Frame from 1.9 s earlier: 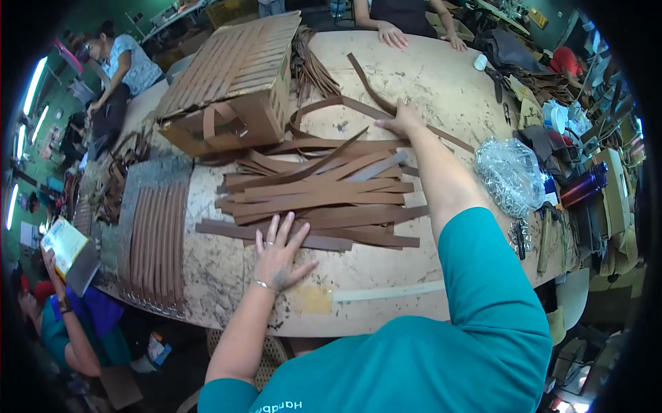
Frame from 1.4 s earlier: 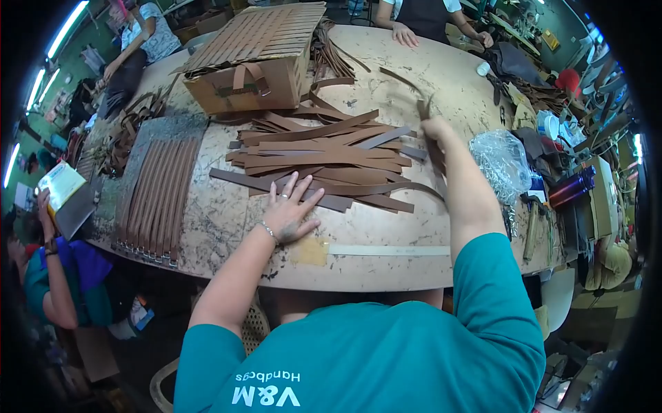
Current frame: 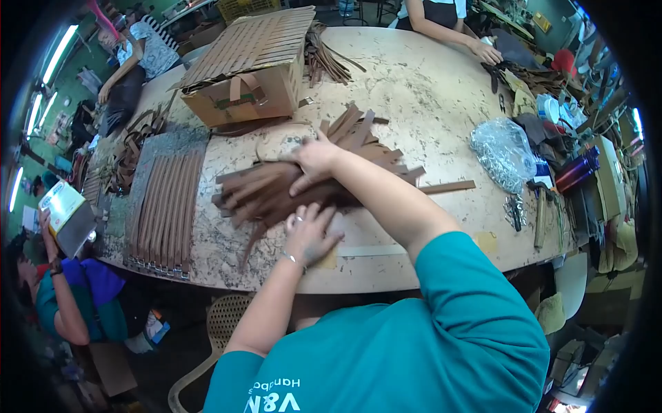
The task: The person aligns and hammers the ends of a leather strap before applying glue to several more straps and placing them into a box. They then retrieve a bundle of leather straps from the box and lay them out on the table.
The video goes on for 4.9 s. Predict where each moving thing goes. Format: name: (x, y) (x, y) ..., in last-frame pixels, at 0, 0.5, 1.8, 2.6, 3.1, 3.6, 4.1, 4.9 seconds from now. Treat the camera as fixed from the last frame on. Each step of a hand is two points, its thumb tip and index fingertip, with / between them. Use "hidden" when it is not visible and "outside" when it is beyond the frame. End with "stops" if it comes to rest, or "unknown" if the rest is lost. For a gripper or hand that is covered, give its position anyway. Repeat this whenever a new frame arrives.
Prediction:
pile of brown leather straps: (310, 178) (304, 149) (287, 139) stops
plastic bag of metal buckles: (503, 153) (503, 153) (503, 153) (503, 153) (503, 153) (498, 148) (489, 159) (488, 159)
left hand: (338, 230)/(329, 206) (301, 192)/(299, 183) (329, 223)/(332, 204) (321, 219)/(318, 207) stops
right hand: (298, 197)/(284, 157) (369, 187)/(372, 161) (515, 218)/(522, 206) (533, 228)/(544, 220) (533, 228)/(543, 220) (498, 157)/(527, 140) (470, 177)/(471, 173) (469, 176)/(472, 173)

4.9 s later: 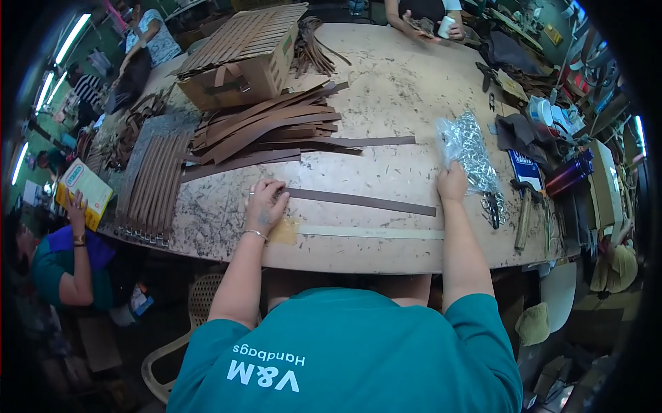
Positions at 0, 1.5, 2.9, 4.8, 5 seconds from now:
brown leather strap: (357, 201) (353, 200) (328, 185) (313, 177) (313, 177)
left hand: (286, 196)/(283, 186) (286, 195)/(284, 185) (280, 186)/(267, 170) (540, 287)/(546, 280) (540, 275)/(557, 272)
right hand: (445, 169)/(449, 165) (444, 168)/(454, 159) (423, 253)/(428, 253) (449, 335)/(450, 335) (449, 339)/(450, 339)

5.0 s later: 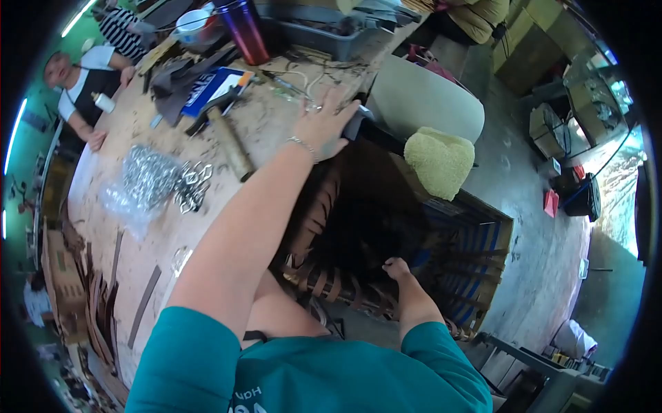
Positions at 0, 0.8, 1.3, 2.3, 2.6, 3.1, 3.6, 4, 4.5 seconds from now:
amber glue squeeze bottle: hidden hidden hidden (213, 346) (140, 370) (122, 337) (149, 360) (167, 354) (150, 373)
left hand: (340, 137)/(356, 103) (324, 127)/(341, 100) (325, 126)/(341, 101) (144, 354)/(142, 335) (98, 371)/(92, 358) (85, 350)/(80, 338) (125, 362)/(120, 359) (120, 362)/(110, 344) (118, 349)/(116, 340)
right hand: (381, 266)/(386, 262) (366, 258)/(378, 251) (366, 272)/(370, 263) (235, 362)/(209, 324) (242, 357)/(234, 343) (254, 330)/(251, 321) (177, 374)/(141, 334) (177, 377)/(157, 339) (155, 384)/(152, 356)

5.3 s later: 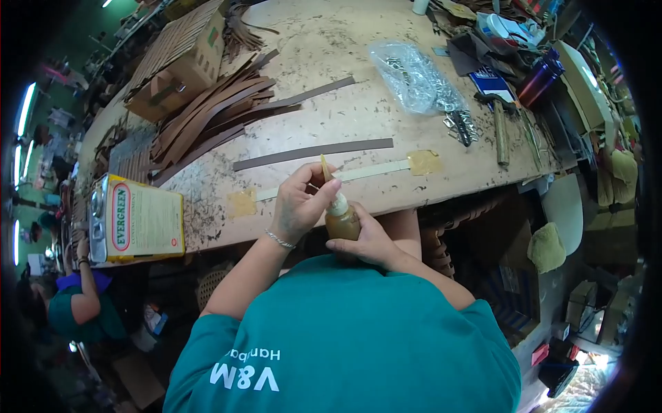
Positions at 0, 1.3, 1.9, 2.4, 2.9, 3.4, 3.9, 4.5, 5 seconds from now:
amber glue squeeze bottle: (341, 219) (468, 124) (492, 35) (484, 45) (485, 51) (491, 48) (516, 67) (500, 103) (513, 85)
dark grey leather piece: (465, 54) (465, 54) (475, 55) (476, 66) stops
left hand: (333, 178)/(335, 175) (380, 82)/(377, 87) (469, 43)/(466, 38) (466, 41)/(462, 22) (464, 41)/(460, 25) (464, 42)/(459, 25) (460, 9)/(451, 5) (491, 44)/(496, 46) (461, 34)/(456, 40)
right hand: (329, 247)/(336, 204) (470, 124)/(473, 106) (495, 44)/(494, 29) (489, 53)/(488, 43) (484, 55)/(485, 45) (494, 52)/(491, 46) (524, 71)/(511, 55) (515, 117)/(491, 75) (508, 96)/(513, 69)

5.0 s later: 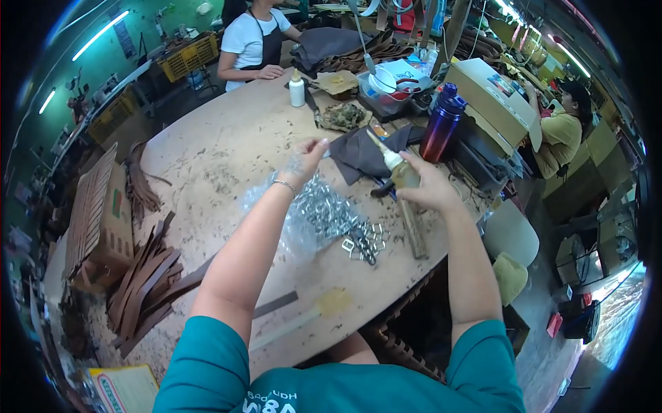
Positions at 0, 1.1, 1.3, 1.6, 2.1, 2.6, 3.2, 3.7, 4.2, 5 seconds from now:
amber glue squeeze bottle: (405, 176) (390, 137) (387, 135) (381, 128) (417, 184) (378, 298) (378, 213) (351, 127) (380, 145) (391, 186)
left hand: (330, 142)/(329, 147) (350, 130)/(344, 105) (349, 130)/(344, 105) (350, 130)/(343, 105) (335, 101)/(319, 76) (221, 255)/(222, 239) (310, 192)/(310, 180) (339, 123)/(329, 112) (344, 130)/(328, 119) (293, 88)/(293, 89)
right hand: (401, 194)/(402, 152) (385, 139)/(380, 125) (383, 136)/(374, 119) (390, 136)/(380, 118) (423, 200)/(414, 150) (381, 322)/(374, 251) (395, 205)/(367, 188) (350, 116)/(343, 122) (374, 133)/(376, 127) (388, 201)/(387, 158)

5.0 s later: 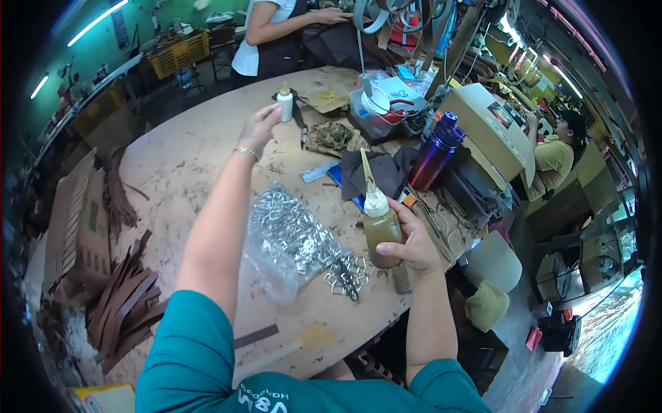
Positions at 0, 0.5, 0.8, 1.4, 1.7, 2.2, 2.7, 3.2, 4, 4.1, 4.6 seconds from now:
amber glue squeeze bottle: (382, 232) (379, 310) (386, 291) (372, 311) stops
brown leather strap: (253, 337) (253, 337) (207, 376) (211, 362) (212, 357) (196, 379) (190, 389) stops
brown leather strap: (184, 292) (184, 292) (184, 292) (184, 292) (184, 292) (184, 292) (172, 300) (198, 343) (198, 353) stops
brown leather strap: hidden hidden hidden hidden hidden hidden hidden (153, 313) (153, 313) (153, 313) (158, 342)
left hand: (281, 109)/(280, 108) (161, 332)/(159, 318) (198, 379)/(190, 367) (188, 383)/(181, 375) (179, 371)/(177, 368) (170, 377)/(163, 370) (177, 384)/(175, 377) (145, 351)/(151, 343) (180, 381)/(166, 368) (176, 381)/(163, 368) (184, 374)/(163, 359)
right hand: (378, 250)/(380, 199) (361, 319)/(388, 284) (359, 300)/(407, 282) (270, 333)/(264, 325) (268, 325)/(270, 321) (236, 315)/(236, 309) (206, 305)/(211, 300) (249, 326)/(255, 321) (222, 336)/(215, 322) (187, 322)/(177, 309) (188, 336)/(189, 333)

